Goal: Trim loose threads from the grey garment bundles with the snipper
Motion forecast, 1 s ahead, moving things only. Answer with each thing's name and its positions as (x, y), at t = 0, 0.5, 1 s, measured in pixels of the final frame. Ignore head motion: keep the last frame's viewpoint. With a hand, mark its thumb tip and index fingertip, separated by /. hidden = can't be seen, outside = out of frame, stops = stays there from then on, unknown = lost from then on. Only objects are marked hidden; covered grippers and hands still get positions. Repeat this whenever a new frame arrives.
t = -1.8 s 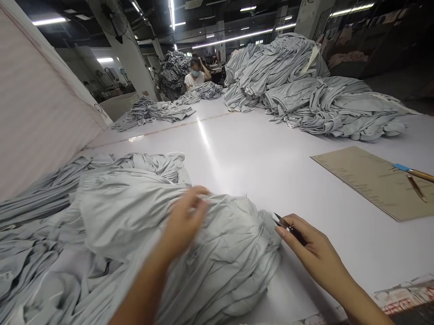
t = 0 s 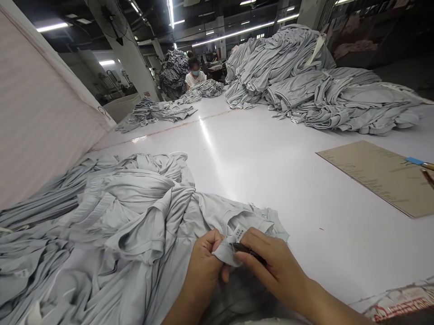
grey garment with white label: (231, 248) (231, 249) (221, 247)
left hand: (236, 245)/(217, 256) (236, 238)/(228, 255) (182, 257)/(188, 274)
right hand: (239, 249)/(246, 261) (239, 251)/(248, 261) (251, 253)/(245, 250)

